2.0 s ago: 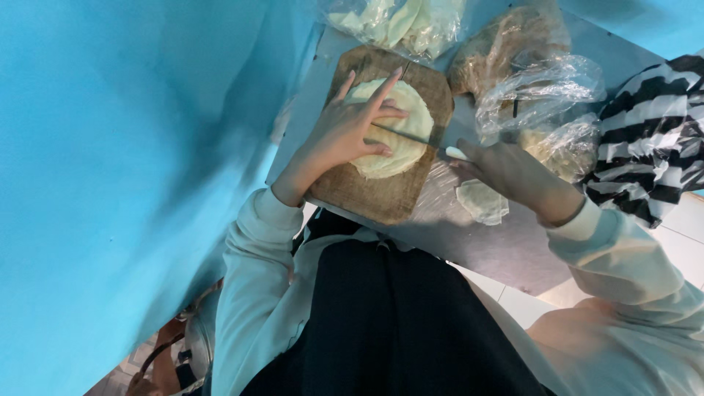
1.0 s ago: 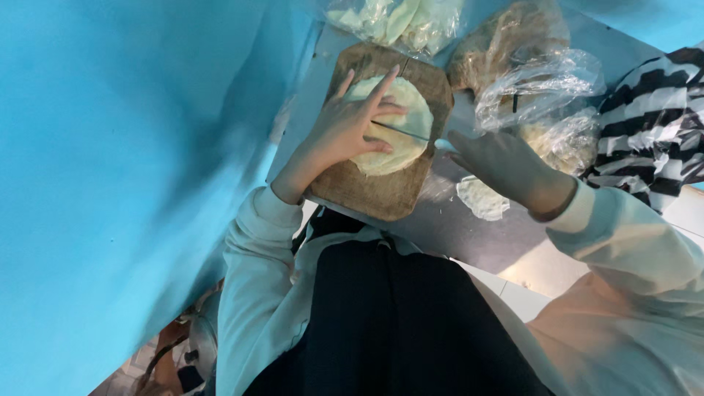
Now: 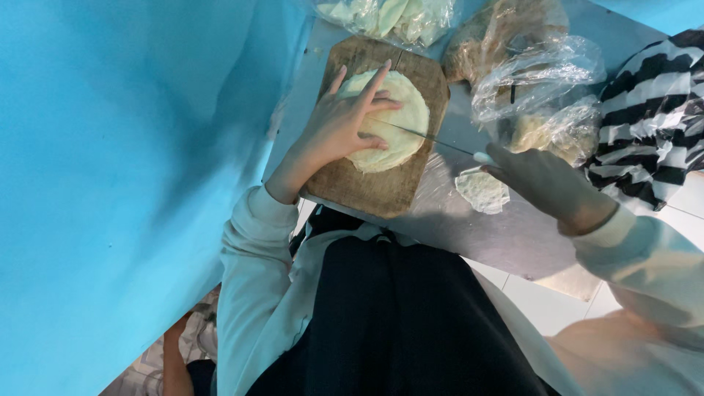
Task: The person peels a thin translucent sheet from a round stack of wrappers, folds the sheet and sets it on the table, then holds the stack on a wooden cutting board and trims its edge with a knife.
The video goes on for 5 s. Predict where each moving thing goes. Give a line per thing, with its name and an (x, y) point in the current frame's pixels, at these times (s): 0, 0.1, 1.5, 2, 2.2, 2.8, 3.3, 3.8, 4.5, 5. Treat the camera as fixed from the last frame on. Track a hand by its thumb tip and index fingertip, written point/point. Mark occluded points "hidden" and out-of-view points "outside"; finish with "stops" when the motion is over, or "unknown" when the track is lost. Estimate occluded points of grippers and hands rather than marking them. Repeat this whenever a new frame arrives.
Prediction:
white-handled knife: (445, 145) (445, 146) (422, 131) (423, 132) (429, 76) (384, 95) (391, 113) (406, 132) (415, 128) (415, 129)
left hand: (388, 150)/(385, 62) (387, 151)/(385, 63) (390, 149)/(396, 67) (376, 123)/(374, 74) (347, 101)/(324, 82) (338, 105)/(327, 104) (332, 108)/(324, 97) (360, 158)/(362, 124) (339, 158)/(352, 146) (338, 155)/(347, 150)
right hand: (487, 175)/(493, 153) (485, 172)/(495, 155) (445, 153)/(460, 136) (456, 159)/(464, 137) (444, 113)/(455, 95) (415, 114)/(419, 93) (421, 134)/(425, 111) (430, 159)/(439, 138) (438, 161)/(447, 146) (439, 161)/(445, 146)

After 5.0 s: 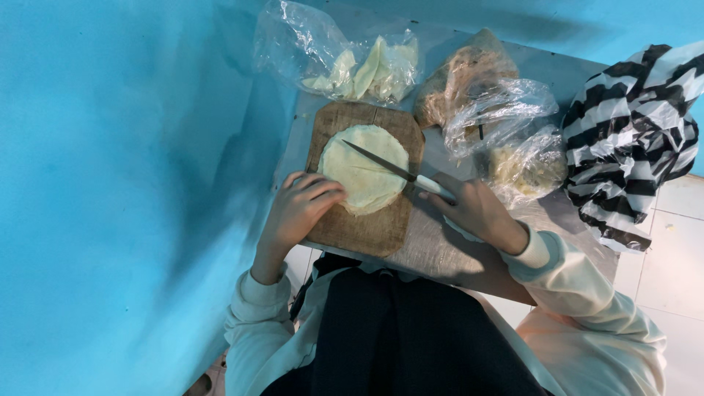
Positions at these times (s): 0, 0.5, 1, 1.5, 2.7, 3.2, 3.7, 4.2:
white-handled knife: (400, 173) (388, 176) (401, 129) (381, 130) (385, 127) (386, 131) (412, 156) (392, 172)
left hand: (332, 204)/(340, 198) (347, 190)/(348, 146) (341, 146)/(330, 129) (348, 138)/(339, 132) (356, 132)/(349, 128) (355, 132)/(350, 127) (350, 214)/(352, 190) (353, 209)/(350, 202)
right hand: (427, 199)/(431, 185) (416, 198)/(415, 178) (417, 160)/(426, 145) (401, 161)/(410, 148) (399, 159)/(411, 153) (401, 163)/(415, 156) (425, 180)/(431, 167) (417, 195)/(426, 183)

